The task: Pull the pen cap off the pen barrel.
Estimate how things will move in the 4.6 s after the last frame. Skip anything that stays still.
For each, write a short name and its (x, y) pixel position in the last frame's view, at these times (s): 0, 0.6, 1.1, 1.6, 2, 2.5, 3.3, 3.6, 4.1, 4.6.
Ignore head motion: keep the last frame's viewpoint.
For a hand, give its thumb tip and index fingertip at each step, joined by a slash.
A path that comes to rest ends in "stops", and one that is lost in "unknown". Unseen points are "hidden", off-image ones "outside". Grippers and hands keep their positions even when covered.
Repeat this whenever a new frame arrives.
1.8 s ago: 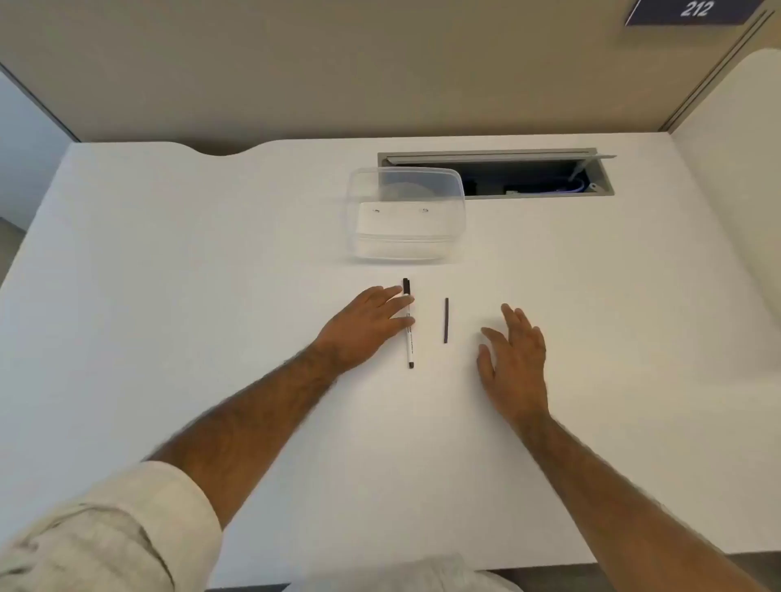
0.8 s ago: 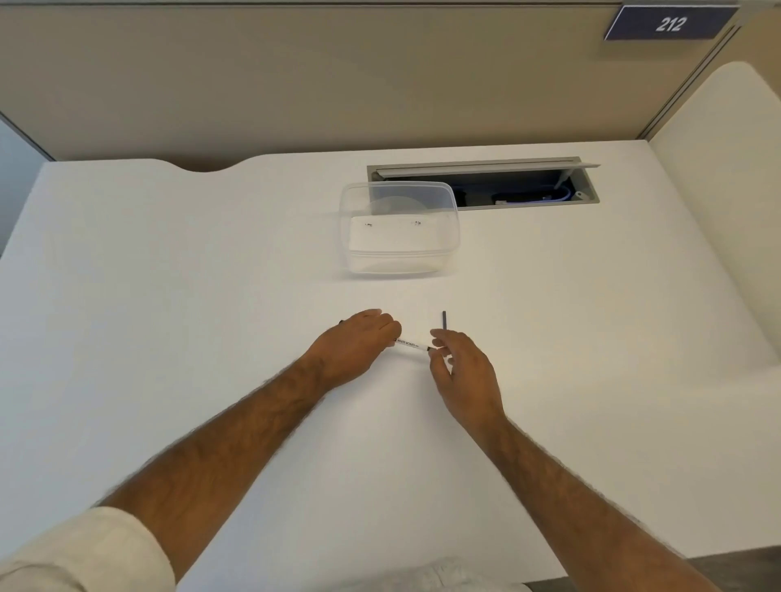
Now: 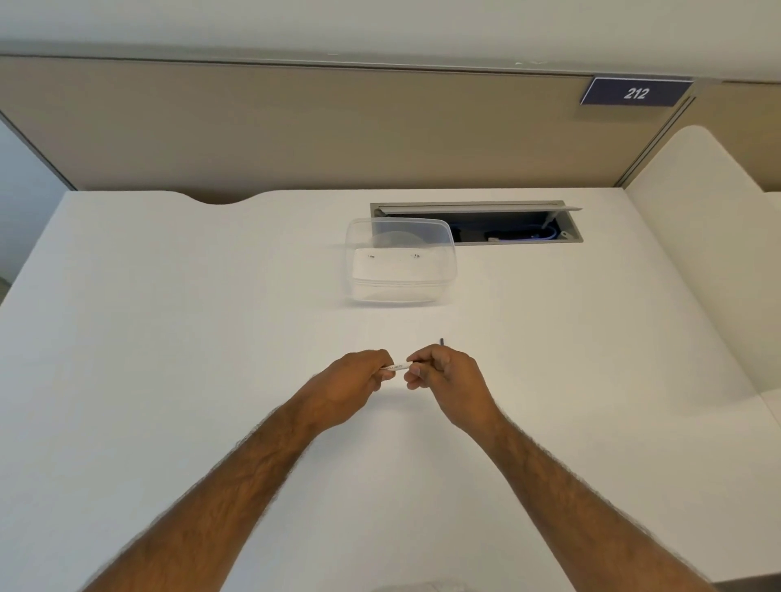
white pen with black cap: (372, 370) (367, 360) (366, 368) (365, 358) (361, 361) (366, 360) (365, 355) (365, 360) (362, 358) (357, 354)
left hand: (378, 372)/(385, 383) (393, 358)/(386, 370) (395, 359)/(390, 367) (395, 356)/(398, 356) (393, 358)/(392, 364) (398, 353)/(395, 362) (403, 349)/(401, 358) (395, 352)/(392, 361) (394, 353)/(389, 362) (390, 352)/(385, 357)
right hand: (418, 365)/(411, 365) (422, 359)/(423, 381) (421, 357)/(419, 371) (416, 349)/(416, 372) (412, 356)/(415, 372) (417, 350)/(421, 366) (420, 342)/(420, 355) (420, 346)/(421, 362) (419, 345)/(421, 365) (410, 344)/(413, 363)

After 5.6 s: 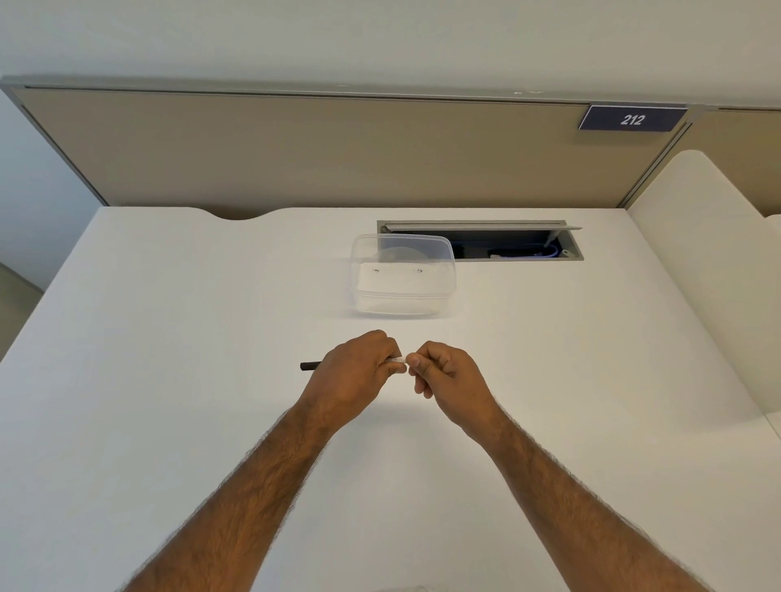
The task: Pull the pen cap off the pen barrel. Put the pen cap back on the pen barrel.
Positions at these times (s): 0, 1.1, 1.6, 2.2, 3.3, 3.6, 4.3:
left hand: (402, 358)/(393, 367) (398, 360)/(392, 368) (399, 366)/(393, 372) (396, 367)/(393, 372) (377, 352)/(381, 356) (375, 353)/(380, 355) (371, 360)/(377, 360)
right hand: (411, 354)/(415, 377) (413, 357)/(415, 369) (416, 366)/(415, 369) (423, 364)/(411, 366) (426, 384)/(426, 391) (426, 372)/(430, 377) (421, 375)/(428, 375)

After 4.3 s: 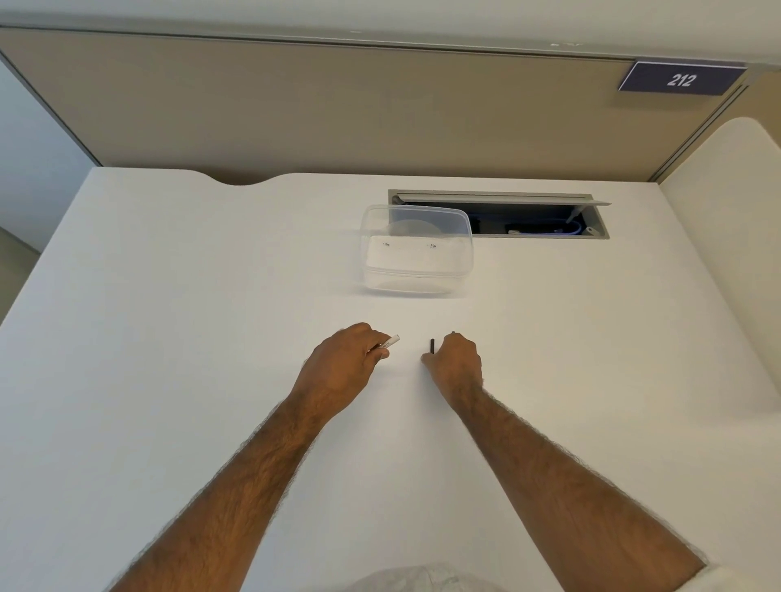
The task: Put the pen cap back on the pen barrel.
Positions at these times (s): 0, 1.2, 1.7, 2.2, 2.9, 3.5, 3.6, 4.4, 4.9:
white pen with black cap: (359, 358) (366, 335) (367, 317) (373, 320) (397, 337) (394, 338) (395, 343) (394, 339) (405, 333)
left hand: (382, 344)/(388, 344) (361, 341)/(371, 341) (369, 312)/(371, 318) (374, 319)/(375, 317) (392, 337)/(392, 344) (393, 338)/(400, 325) (398, 340)/(401, 330) (394, 337)/(397, 345) (403, 335)/(404, 334)
right hand: (433, 359)/(441, 359) (412, 335)/(408, 333) (392, 344)/(396, 346) (382, 339)/(387, 342) (396, 344)/(400, 356) (397, 345)/(397, 355) (397, 344)/(395, 355) (392, 342)/(398, 362) (402, 336)/(400, 351)

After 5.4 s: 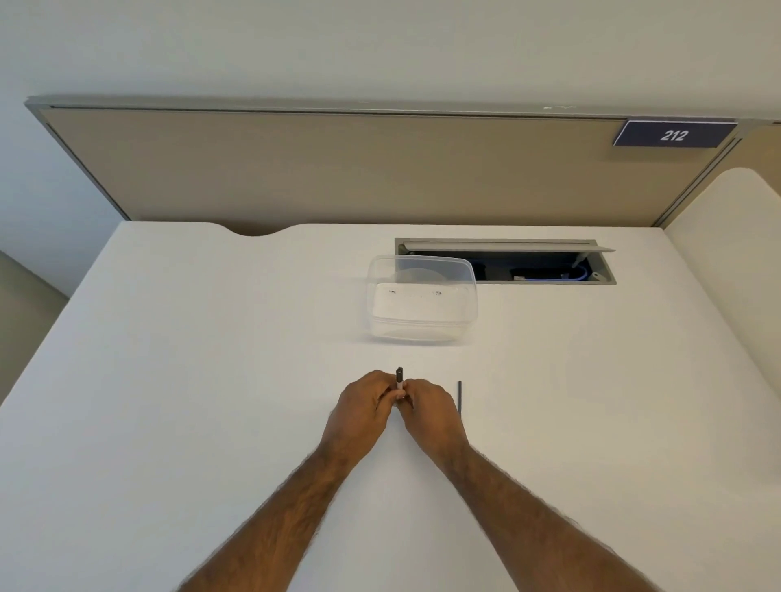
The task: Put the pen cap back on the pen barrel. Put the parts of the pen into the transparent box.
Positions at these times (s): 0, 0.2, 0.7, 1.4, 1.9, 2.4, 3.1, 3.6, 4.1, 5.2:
white pen with black cap: (400, 387) (397, 387) (395, 384) (403, 382) (395, 376) (397, 376) (399, 386) (398, 371) (382, 361) (373, 389)
left hand: (396, 389)/(401, 392) (395, 390)/(402, 390) (397, 379)/(398, 389) (400, 381)/(405, 374) (393, 378)/(399, 373) (396, 377)/(399, 376) (395, 386)/(397, 391) (395, 374)/(398, 365) (382, 360)/(384, 357) (373, 379)/(374, 380)
right hand: (393, 391)/(400, 409) (394, 391)/(400, 408) (398, 388)/(400, 402) (405, 389)/(412, 407) (392, 387)/(395, 391) (396, 383)/(401, 390) (403, 394)/(411, 406) (399, 390)/(402, 392) (399, 393)/(398, 396) (413, 394)/(418, 395)

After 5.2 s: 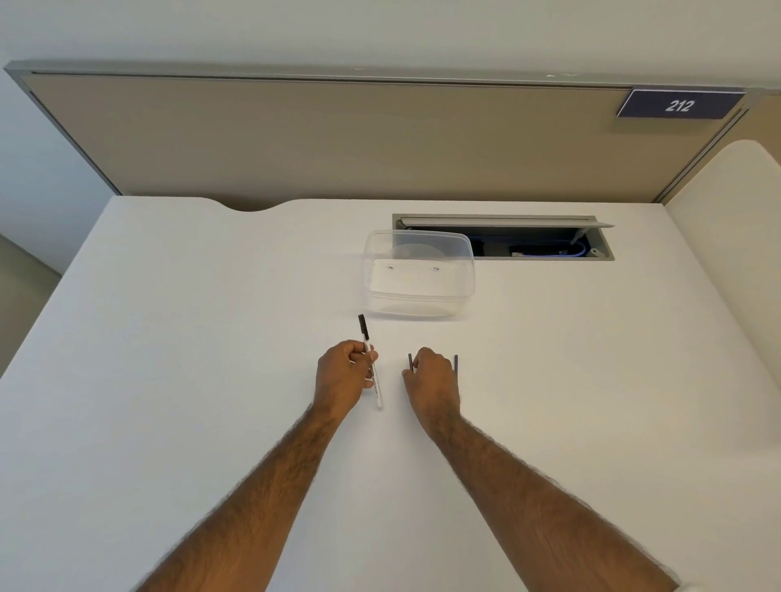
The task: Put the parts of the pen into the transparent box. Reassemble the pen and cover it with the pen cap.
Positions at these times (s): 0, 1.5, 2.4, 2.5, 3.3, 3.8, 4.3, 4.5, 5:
thin dark pen refill: (411, 364) (412, 361) (415, 378) (414, 369) (405, 271) (402, 308) stops
left hand: (371, 353)/(372, 354) (365, 372)/(373, 378) (344, 365)/(327, 338) (344, 365)/(327, 336) (343, 366)/(326, 336) (343, 366)/(326, 335) (343, 367)/(326, 336) (344, 367)/(327, 336) (354, 376)/(357, 352)
right hand: (411, 368)/(415, 369) (378, 382)/(380, 383) (420, 374)/(422, 376) (419, 371)/(421, 372) (419, 268)/(417, 271) (412, 259)/(416, 263) (368, 377)/(384, 375) (369, 379)/(386, 378) (379, 379)/(384, 376)

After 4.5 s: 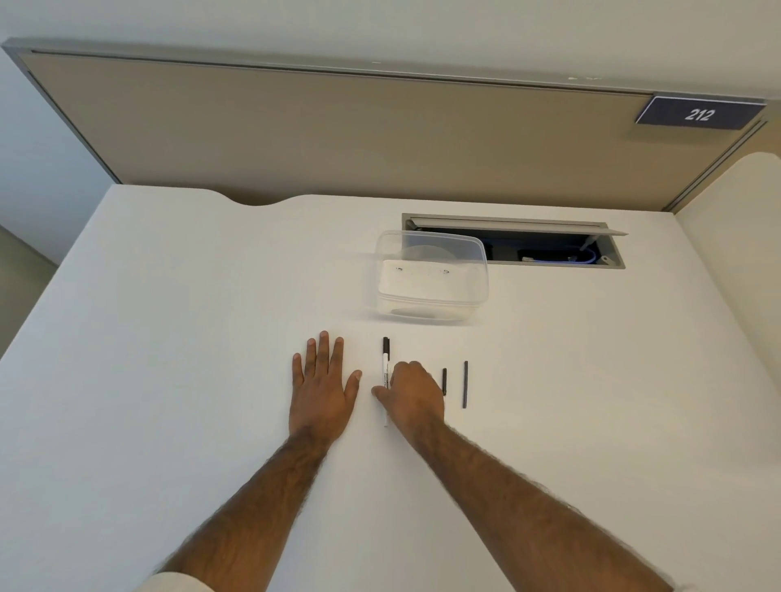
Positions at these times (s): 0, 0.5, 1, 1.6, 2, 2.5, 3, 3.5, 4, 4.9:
white pen with black cap: (386, 380) (381, 379) (368, 387) (389, 385) (392, 378) (394, 368) (393, 368) (395, 368) stops
long dark blue pen refill: (465, 383) (465, 383) (469, 380) (473, 377) (487, 365) (489, 352) (488, 349) (487, 346) (486, 345) (472, 349)
left hand: (352, 371)/(335, 339) (362, 381)/(366, 356) (391, 385)/(397, 378) (390, 384)/(393, 378) (392, 378)/(396, 371) (393, 369)/(398, 361) (397, 369)/(400, 363) (399, 369)/(402, 364) (399, 370)/(402, 367) (407, 371)/(407, 374)
right hand: (378, 385)/(395, 383) (389, 385)/(393, 382) (413, 382)/(418, 376) (482, 383)/(477, 378) (490, 379)/(483, 376) (479, 348)/(479, 348) (477, 345)/(475, 346) (478, 342)/(475, 345) (475, 342)/(472, 344) (451, 355)/(452, 349)

